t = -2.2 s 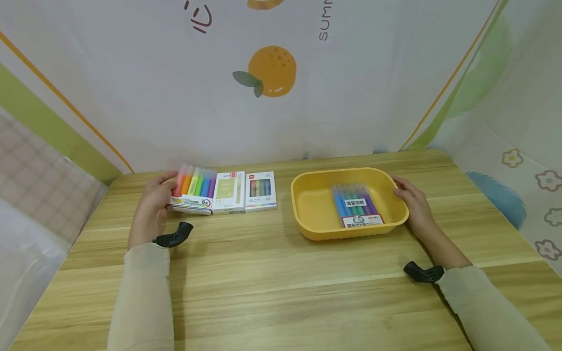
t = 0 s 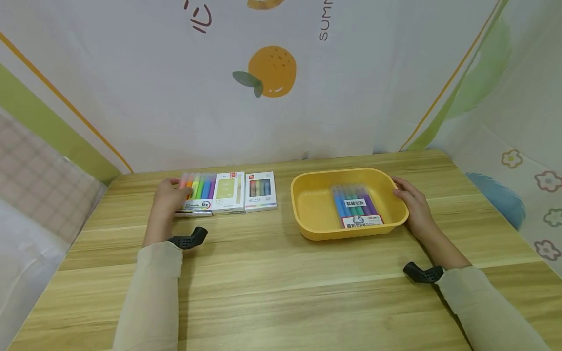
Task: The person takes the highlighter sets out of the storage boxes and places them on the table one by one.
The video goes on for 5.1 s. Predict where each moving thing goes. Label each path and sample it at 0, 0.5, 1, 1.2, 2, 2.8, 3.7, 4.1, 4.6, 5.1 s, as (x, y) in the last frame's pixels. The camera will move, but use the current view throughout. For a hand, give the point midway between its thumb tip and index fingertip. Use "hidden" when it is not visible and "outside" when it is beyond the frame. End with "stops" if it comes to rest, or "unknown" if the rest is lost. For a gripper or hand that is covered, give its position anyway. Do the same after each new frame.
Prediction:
left hand: (178, 185) (178, 184) (176, 182) (177, 181) (173, 169) (178, 148) (218, 153) (229, 158) (238, 162) (258, 158)

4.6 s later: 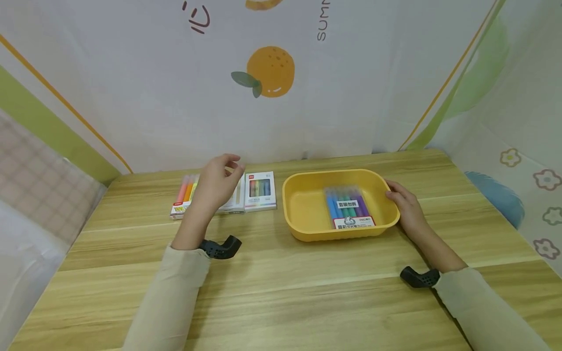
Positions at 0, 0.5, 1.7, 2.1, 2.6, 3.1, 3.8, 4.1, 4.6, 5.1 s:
left hand: (238, 162) (257, 158) (307, 154) (314, 159) (321, 168) (323, 173) (324, 181) (325, 187) stops

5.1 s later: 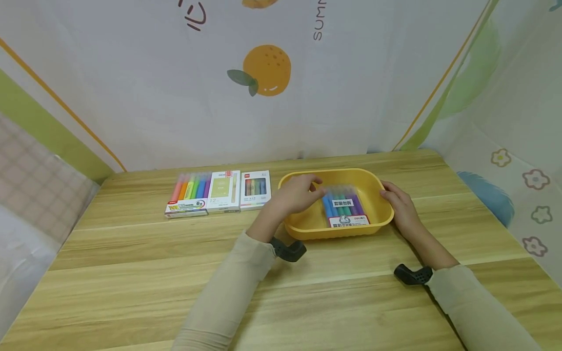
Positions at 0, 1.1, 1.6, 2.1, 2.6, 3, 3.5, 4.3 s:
left hand: (321, 188) (320, 189) (320, 190) (324, 195) (326, 198) (328, 197) (333, 194) (329, 186)

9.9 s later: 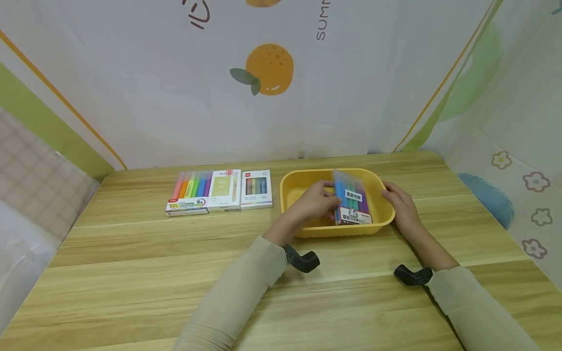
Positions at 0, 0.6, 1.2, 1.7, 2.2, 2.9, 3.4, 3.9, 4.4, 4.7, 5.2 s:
blue, green and purple highlighter pack: (352, 198) (352, 196) (352, 194) (350, 188) (345, 182) (339, 174) (334, 171) (328, 166) (322, 162) stops
left hand: (335, 192) (334, 189) (333, 186) (330, 181) (325, 176) (318, 168) (312, 164) (307, 160) (299, 156) stops

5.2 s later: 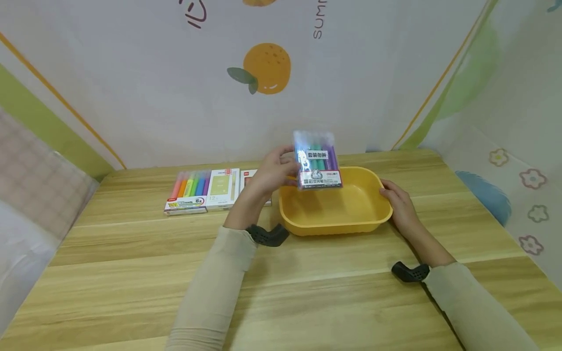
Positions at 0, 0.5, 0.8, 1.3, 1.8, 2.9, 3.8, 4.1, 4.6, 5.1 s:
blue, green and purple highlighter pack: (317, 160) (309, 159) (303, 160) (275, 169) (255, 171) (184, 169) (172, 169) (172, 172) (172, 175) (163, 174)
left hand: (294, 154) (286, 154) (279, 157) (249, 167) (230, 169) (158, 167) (144, 166) (144, 168) (145, 171) (134, 173)

